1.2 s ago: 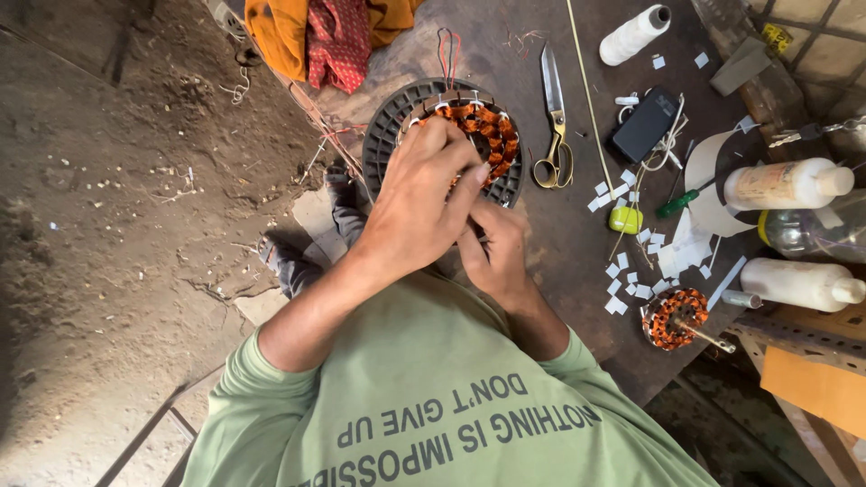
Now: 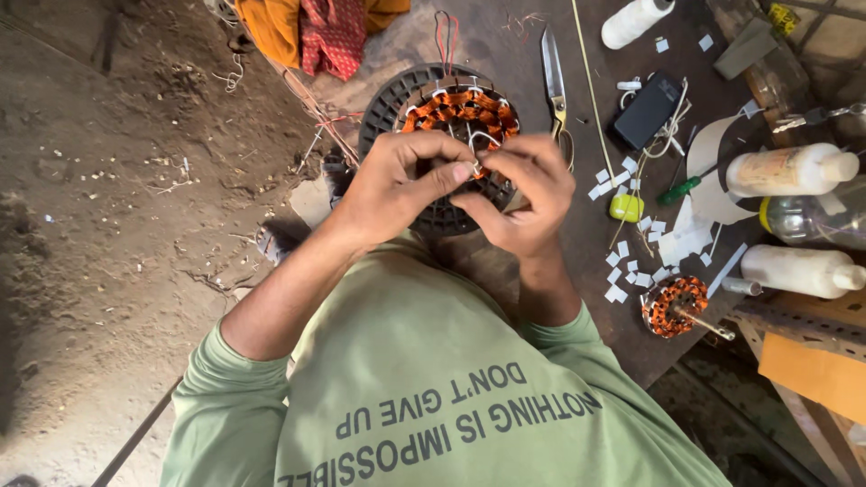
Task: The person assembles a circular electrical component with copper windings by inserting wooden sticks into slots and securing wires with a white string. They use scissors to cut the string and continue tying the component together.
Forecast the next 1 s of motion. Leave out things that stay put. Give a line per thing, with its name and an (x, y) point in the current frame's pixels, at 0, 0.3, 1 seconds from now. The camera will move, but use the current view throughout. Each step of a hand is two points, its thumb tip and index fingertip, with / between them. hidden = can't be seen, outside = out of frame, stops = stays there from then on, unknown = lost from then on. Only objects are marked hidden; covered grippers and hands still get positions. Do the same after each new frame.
white string: (476, 152) (476, 178) (466, 168)
left hand: (466, 171)/(469, 167) (467, 171)/(466, 165) (431, 184)/(439, 172)
right hand: (470, 174)/(488, 155) (485, 229)/(493, 223) (488, 183)/(514, 187)

